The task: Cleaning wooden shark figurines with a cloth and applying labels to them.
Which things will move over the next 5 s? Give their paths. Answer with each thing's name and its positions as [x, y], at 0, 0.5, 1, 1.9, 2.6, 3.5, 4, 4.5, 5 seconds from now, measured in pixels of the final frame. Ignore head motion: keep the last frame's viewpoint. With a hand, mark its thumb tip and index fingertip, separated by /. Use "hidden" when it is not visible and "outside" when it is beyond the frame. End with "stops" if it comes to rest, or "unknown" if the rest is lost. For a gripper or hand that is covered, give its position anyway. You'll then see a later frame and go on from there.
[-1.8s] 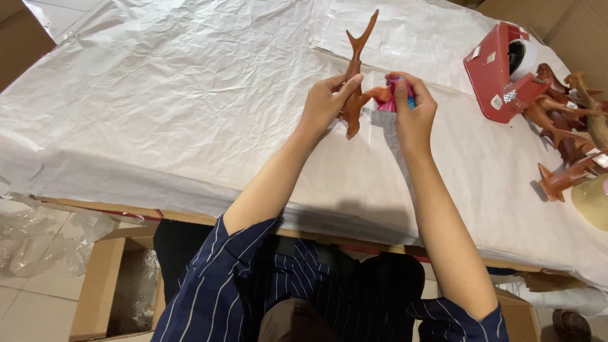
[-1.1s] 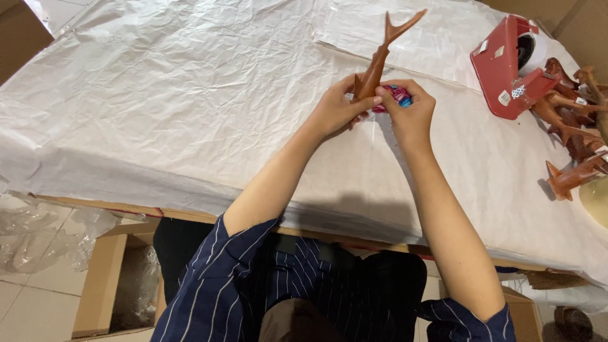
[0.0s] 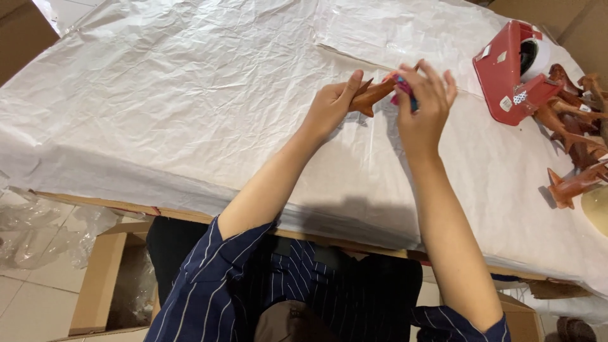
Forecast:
wooden hammerhead shark figurine: [373, 95] [374, 96] [379, 94] [391, 103] [377, 103] [389, 100] [383, 97] [376, 92] [377, 92]
pink, orange and blue cloth: [403, 91] [404, 86] [427, 79] [445, 91] [423, 102] [414, 94] [401, 96] [466, 75] [424, 87]
left hand: [360, 70]/[378, 98] [365, 74]/[373, 100] [365, 72]/[378, 99] [382, 96]/[386, 91] [374, 85]/[377, 92] [381, 102]/[375, 69] [378, 107]/[363, 107] [370, 109]/[363, 81] [370, 98]/[364, 82]
right hand: [402, 84]/[397, 72] [403, 86]/[396, 74] [428, 81]/[434, 63] [466, 79]/[449, 84] [414, 86]/[416, 107] [426, 82]/[404, 83] [415, 87]/[383, 89] [481, 73]/[470, 73] [433, 81]/[433, 73]

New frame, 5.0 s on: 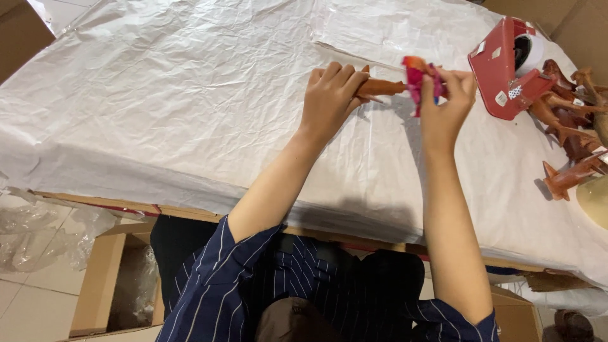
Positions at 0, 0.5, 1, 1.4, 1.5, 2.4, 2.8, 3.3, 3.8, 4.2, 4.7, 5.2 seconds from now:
wooden hammerhead shark figurine: [377, 87] [376, 87] [389, 86] [394, 97] [394, 97] [380, 80] [372, 89] [383, 97] [386, 88] [374, 96] stops
pink, orange and blue cloth: [423, 82] [435, 85] [445, 84] [455, 84] [465, 82] [417, 90] [406, 97] [432, 79] [462, 75] [387, 87] [382, 101] [388, 94]
left hand: [369, 93]/[364, 77] [364, 94]/[358, 66] [374, 94]/[370, 79] [379, 106]/[375, 90] [378, 107]/[376, 86] [366, 77]/[359, 61] [368, 87]/[357, 85] [374, 98]/[375, 103] [371, 92]/[369, 85] [368, 100]/[361, 89] [362, 117]/[365, 93] [359, 115]/[363, 89]
right hand: [431, 76]/[432, 67] [430, 79]/[440, 75] [434, 75]/[472, 55] [450, 72]/[459, 58] [471, 76]/[457, 73] [434, 71]/[415, 68] [410, 85]/[396, 88] [443, 70]/[440, 71] [473, 72]/[467, 76] [404, 85]/[402, 63] [372, 103]/[376, 83] [379, 97]/[385, 76]

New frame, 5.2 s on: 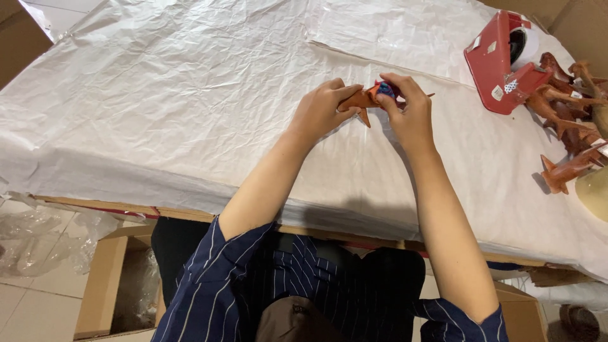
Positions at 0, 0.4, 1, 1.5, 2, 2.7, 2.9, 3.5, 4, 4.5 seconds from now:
wooden hammerhead shark figurine: [371, 98] [369, 99] [372, 98] [372, 57] [331, 54] [373, 88] [372, 85] [381, 88] [379, 105] [374, 100]
pink, orange and blue cloth: [384, 91] [383, 98] [400, 100] [395, 86] [392, 78] [402, 77] [394, 70] [407, 82] [416, 80] [396, 89]
left hand: [356, 113]/[360, 87] [356, 113]/[357, 88] [360, 112]/[360, 85] [374, 96]/[368, 76] [326, 54]/[346, 61] [364, 80]/[381, 80] [363, 78]/[372, 90] [367, 82]/[379, 96] [379, 102]/[384, 111] [376, 102]/[377, 100]
right hand: [375, 95]/[380, 74] [378, 106]/[378, 88] [395, 107]/[400, 93] [390, 91]/[388, 91] [388, 81]/[382, 75] [404, 76]/[404, 61] [396, 76]/[399, 54] [416, 79]/[410, 66] [416, 68]/[420, 65] [392, 79]/[397, 72]

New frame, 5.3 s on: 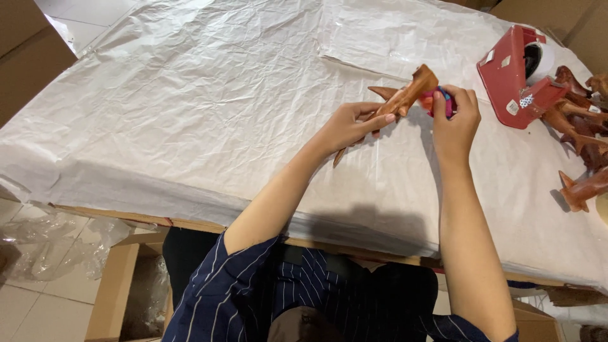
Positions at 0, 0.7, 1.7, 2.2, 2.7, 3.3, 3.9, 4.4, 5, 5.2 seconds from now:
wooden hammerhead shark figurine: [392, 107] [202, 95] [222, 87] [222, 87] [222, 87] [214, 83] [233, 86] [226, 76] [239, 80] [238, 79]
pink, orange and blue cloth: [437, 103] [415, 105] [406, 112] [405, 116] [404, 118] [399, 120] stops
left hand: [394, 117]/[394, 106] [205, 98]/[196, 111] [208, 95]/[222, 53] unknown
right hand: [437, 91]/[442, 87] [418, 96]/[422, 95] [409, 104]/[412, 101] [407, 108]/[409, 104] [406, 109]/[408, 105] [403, 112]/[403, 107] stops

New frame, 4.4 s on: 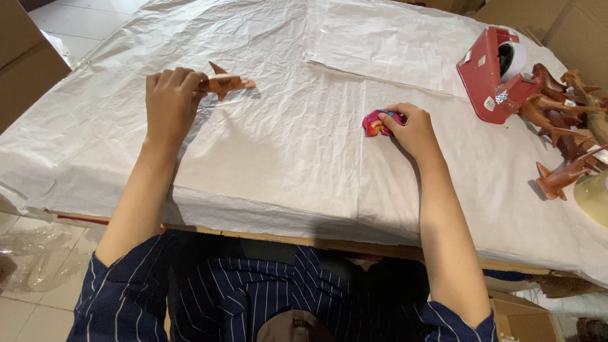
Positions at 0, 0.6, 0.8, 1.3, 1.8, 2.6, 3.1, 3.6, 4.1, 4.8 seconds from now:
wooden hammerhead shark figurine: [207, 85] [220, 88] [220, 87] [221, 86] [225, 84] [213, 86] [218, 90] [224, 92] [216, 90] [213, 88]
pink, orange and blue cloth: [379, 123] [378, 123] [377, 123] [378, 122] [377, 122] [378, 122] [387, 115] [533, 109] [554, 185] [504, 82]
wooden hammerhead shark figurine: [573, 171] [573, 171] [573, 171] [573, 171] [573, 171] [573, 171] [573, 171] [573, 171] [576, 174] [481, 60]
left hand: [206, 93]/[204, 78] [214, 95]/[212, 84] [209, 96]/[208, 81] [206, 98]/[207, 78] [207, 88]/[205, 82] [162, 97]/[187, 53] [189, 92]/[218, 76] [199, 103]/[215, 75] [196, 95]/[206, 79] [301, 70]/[310, 67]
right hand: [381, 115]/[382, 110] [381, 116]/[382, 111] [380, 116]/[381, 111] [380, 115]/[381, 110] [381, 115]/[381, 112] [380, 116]/[381, 113] [392, 106]/[392, 110] [562, 97]/[537, 100] [570, 159]/[588, 181] [494, 54]/[506, 69]

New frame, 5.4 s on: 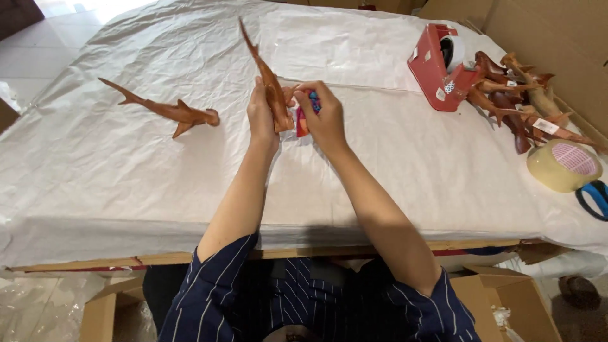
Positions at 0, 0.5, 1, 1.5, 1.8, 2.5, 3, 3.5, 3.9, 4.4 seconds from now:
pink, orange and blue cloth: [306, 112] [346, 88] [331, 81] [299, 95] [317, 87] [306, 89] [326, 87] [293, 106] [323, 87] [297, 110]
wooden hammerhead shark figurine: [273, 87] [300, 100] [313, 111] [298, 107] [311, 110] [303, 109] [315, 110] [282, 96] [311, 114] [289, 98]
left hand: [260, 79]/[275, 80] [293, 83]/[300, 96] [311, 94]/[324, 111] [286, 83]/[308, 88] [307, 91]/[318, 118] [307, 89]/[314, 100] [326, 107]/[331, 95] [278, 79]/[291, 87] [318, 106]/[326, 107] [286, 83]/[296, 84]
right hand: [294, 90]/[296, 88] [350, 108]/[358, 79] [335, 92]/[334, 67] [303, 106]/[297, 93] [323, 93]/[319, 82] [314, 99]/[305, 97] [334, 89]/[327, 75] [292, 117]/[291, 109] [322, 89]/[324, 85] [294, 114]/[295, 105]

